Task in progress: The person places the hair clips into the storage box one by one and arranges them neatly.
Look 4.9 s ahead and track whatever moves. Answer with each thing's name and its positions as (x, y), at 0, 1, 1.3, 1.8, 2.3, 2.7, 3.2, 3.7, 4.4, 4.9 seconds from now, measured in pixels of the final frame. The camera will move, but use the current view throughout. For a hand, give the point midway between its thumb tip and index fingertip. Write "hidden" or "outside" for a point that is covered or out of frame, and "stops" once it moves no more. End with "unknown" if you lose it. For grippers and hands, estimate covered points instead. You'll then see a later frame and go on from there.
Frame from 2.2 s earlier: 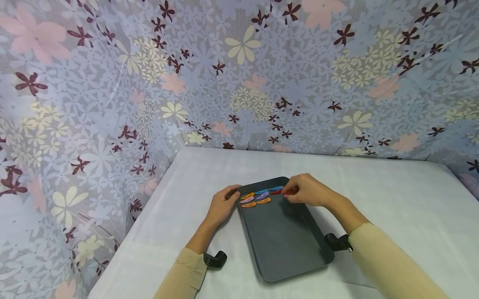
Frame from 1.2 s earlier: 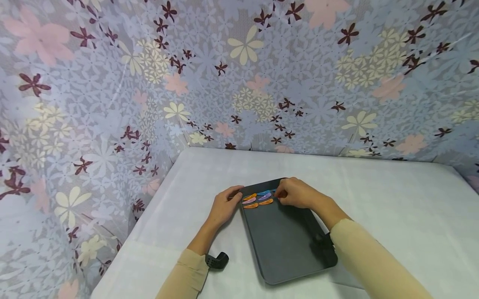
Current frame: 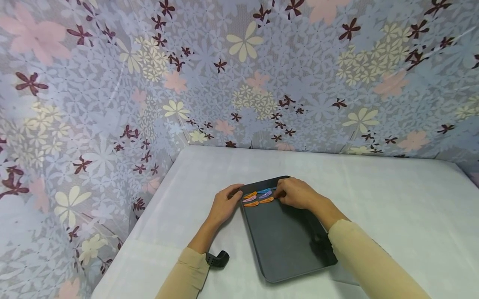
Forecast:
right hand: (282, 198) (286, 195) (293, 195) (312, 198) (332, 209) (346, 219) (368, 237) (383, 252) (398, 272) (406, 278)

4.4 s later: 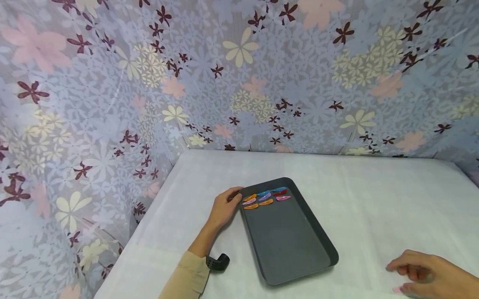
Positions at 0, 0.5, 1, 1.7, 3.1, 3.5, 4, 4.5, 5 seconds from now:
light pink hair clip: (401, 290) (406, 289) (405, 289) (402, 291) (397, 288) (389, 276) (375, 260) (356, 243) (341, 223)
right hand: (397, 274) (405, 279) (404, 281) (402, 282) (400, 282) (394, 275) (380, 258) (361, 240) (344, 222)

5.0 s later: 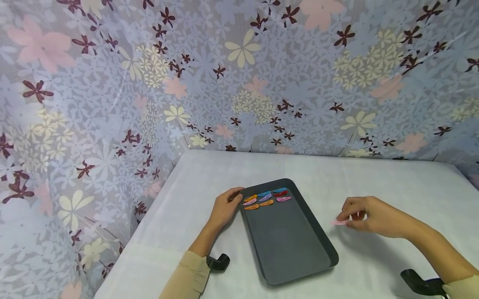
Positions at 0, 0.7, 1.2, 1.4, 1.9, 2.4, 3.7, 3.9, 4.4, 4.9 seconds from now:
light pink hair clip: (341, 223) (321, 209) (303, 209) (294, 209) (276, 210) (267, 210) (255, 214) (253, 214) stops
right hand: (344, 222) (325, 209) (310, 209) (302, 210) (283, 210) (275, 208) (262, 214) (260, 214) stops

